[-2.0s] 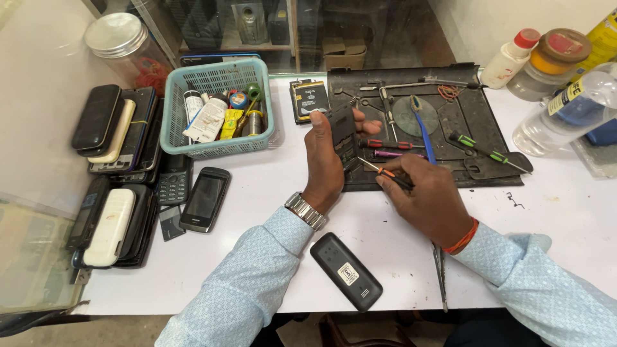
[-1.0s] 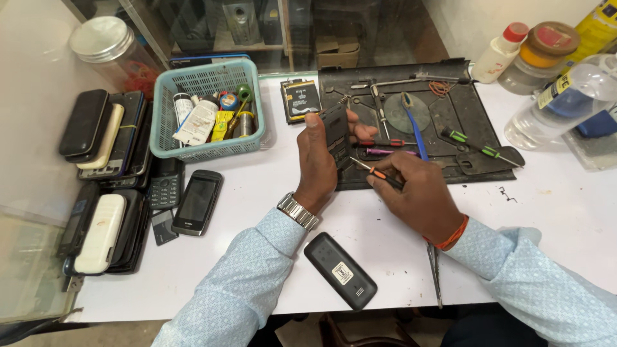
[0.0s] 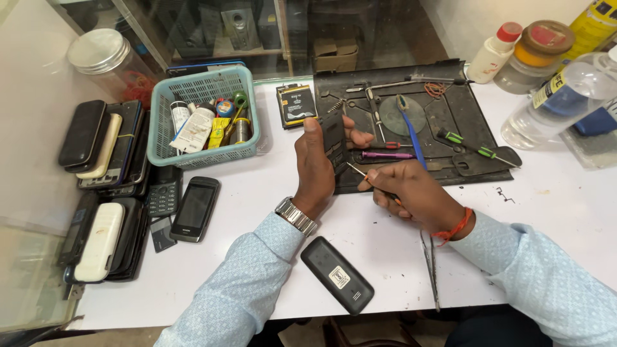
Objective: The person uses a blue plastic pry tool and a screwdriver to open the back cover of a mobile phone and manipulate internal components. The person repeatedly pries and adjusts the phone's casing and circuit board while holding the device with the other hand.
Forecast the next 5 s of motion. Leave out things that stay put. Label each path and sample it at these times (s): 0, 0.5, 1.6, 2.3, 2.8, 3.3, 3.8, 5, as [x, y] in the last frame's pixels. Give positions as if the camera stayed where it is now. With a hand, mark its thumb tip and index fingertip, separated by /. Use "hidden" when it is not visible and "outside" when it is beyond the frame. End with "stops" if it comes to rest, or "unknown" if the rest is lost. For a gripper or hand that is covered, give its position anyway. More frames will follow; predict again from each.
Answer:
black phone with open back: [335, 145] [339, 144] [324, 143] [350, 154] [374, 170] [369, 166] [370, 160] [371, 167]
orange and black screwdriver: [378, 186] [378, 185] [382, 207] [397, 168] [406, 167] [392, 176] [390, 175] [388, 169]
left hand: [306, 121]/[351, 126] [314, 122]/[356, 129] [283, 117]/[336, 117] [316, 122]/[371, 131] [355, 139]/[404, 138] [347, 134]/[397, 139] [352, 137]/[395, 141] [346, 132]/[398, 148]
right hand: [367, 175]/[359, 189] [369, 175]/[366, 193] [376, 226]/[373, 217] [375, 179]/[379, 174] [385, 171]/[388, 164] [371, 185]/[374, 175] [371, 185]/[373, 179] [368, 185]/[371, 183]

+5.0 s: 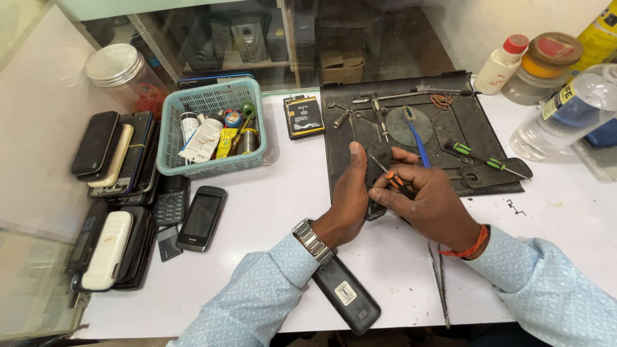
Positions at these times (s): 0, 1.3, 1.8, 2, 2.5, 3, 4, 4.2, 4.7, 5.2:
orange and black screwdriver: [395, 180] hidden hidden hidden [399, 181] [402, 182] [400, 169] stops
left hand: [353, 143]/[405, 159] [365, 143]/[379, 183] [366, 145]/[379, 179] [365, 146]/[380, 179] [365, 147]/[398, 159] [346, 142]/[394, 148] [361, 147]/[402, 155] [360, 148]/[401, 154] [363, 147]/[408, 159] [349, 139]/[399, 151]

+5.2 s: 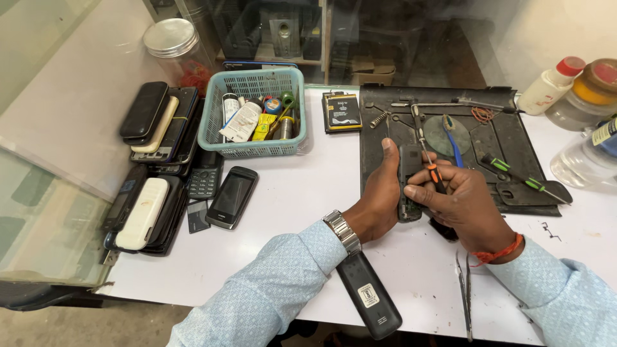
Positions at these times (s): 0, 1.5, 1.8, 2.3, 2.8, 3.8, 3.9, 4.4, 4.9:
black phone with open back: [410, 183] [389, 166] [387, 166] [386, 156] stops
orange and black screwdriver: [435, 174] [417, 183] [418, 184] [418, 187] [413, 190] [412, 190] [416, 193] [415, 191] [411, 192]
left hand: [385, 140]/[433, 159] [358, 128]/[409, 136] [360, 128]/[408, 137] [372, 131]/[407, 138] [374, 133]/[406, 139] stops
right hand: [412, 189]/[410, 190] [411, 190]/[415, 176] [413, 189]/[416, 176] [415, 193]/[416, 178] [411, 192]/[410, 183] [409, 192]/[415, 188] [409, 196]/[416, 186] [409, 195]/[417, 192] [409, 194]/[412, 200]

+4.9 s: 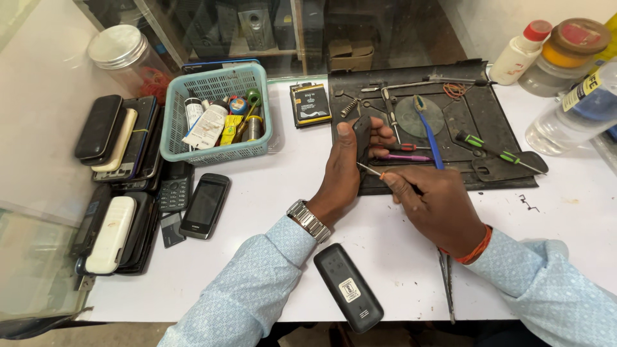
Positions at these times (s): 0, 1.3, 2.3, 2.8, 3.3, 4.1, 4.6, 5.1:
orange and black screwdriver: [388, 179] [393, 179] [388, 187] [392, 186] [389, 188] [390, 184] [387, 184] [413, 159]
left hand: [342, 126]/[382, 126] [332, 122]/[384, 128] [343, 131]/[378, 130] [347, 133]/[381, 131] [346, 129]/[379, 128] [343, 132]/[378, 130] [341, 130]/[377, 129] [326, 124]/[374, 124]
right hand: [386, 182]/[390, 187] [386, 183]/[390, 170] [381, 191]/[385, 186] [384, 184]/[385, 184] [383, 182]/[383, 191] [384, 192]/[390, 186] [382, 187]/[388, 187] [381, 188]/[391, 165]

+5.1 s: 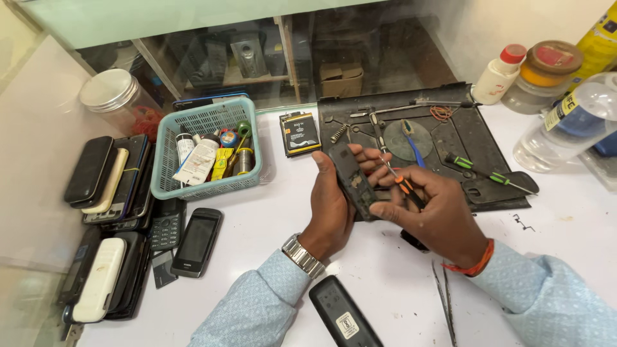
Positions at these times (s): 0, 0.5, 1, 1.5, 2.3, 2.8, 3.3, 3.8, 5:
black phone with open back: [353, 181] [370, 184] [383, 185] [364, 196] [362, 185] [353, 182] [354, 176] stops
orange and black screwdriver: [404, 184] [398, 184] [406, 181] [383, 186] [408, 172] [420, 194] [362, 264] [367, 259] [403, 187]
left hand: [315, 154]/[363, 150] [335, 157]/[380, 151] [347, 160]/[385, 149] [329, 152]/[367, 153] [325, 148]/[364, 141] [317, 146]/[355, 140] [315, 140]/[355, 134] stops
right hand: [374, 214]/[382, 191] [368, 211]/[380, 179] [380, 209]/[394, 182] [368, 200]/[375, 178] [397, 175]/[390, 175] [393, 211]/[393, 206] [355, 275]/[343, 261] [362, 272]/[344, 257] [388, 201]/[391, 198]

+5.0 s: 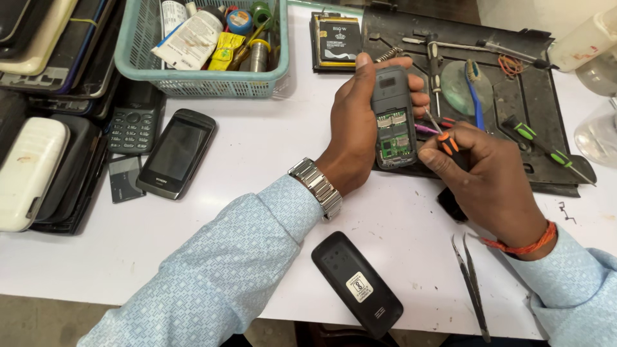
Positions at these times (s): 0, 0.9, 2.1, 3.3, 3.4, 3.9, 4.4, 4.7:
black phone with open back: [393, 119] [393, 119] [403, 163] [391, 203] stops
orange and black screwdriver: [447, 144] [444, 144] [517, 113] [457, 180] [456, 184] [444, 196] [455, 216] [458, 219]
left hand: [360, 56]/[410, 65] [363, 55]/[414, 64] [421, 98]/[440, 117] [436, 126]/[440, 125] [436, 121]/[439, 121] [446, 121]/[459, 128] [453, 130]/[458, 136] [454, 131]/[458, 137]
right hand: [424, 156]/[426, 153] [416, 157]/[420, 159] [515, 108]/[487, 136] [438, 198]/[441, 197] [435, 207]/[438, 207] [420, 224]/[421, 215] [437, 247]/[428, 235] [434, 254]/[445, 230]

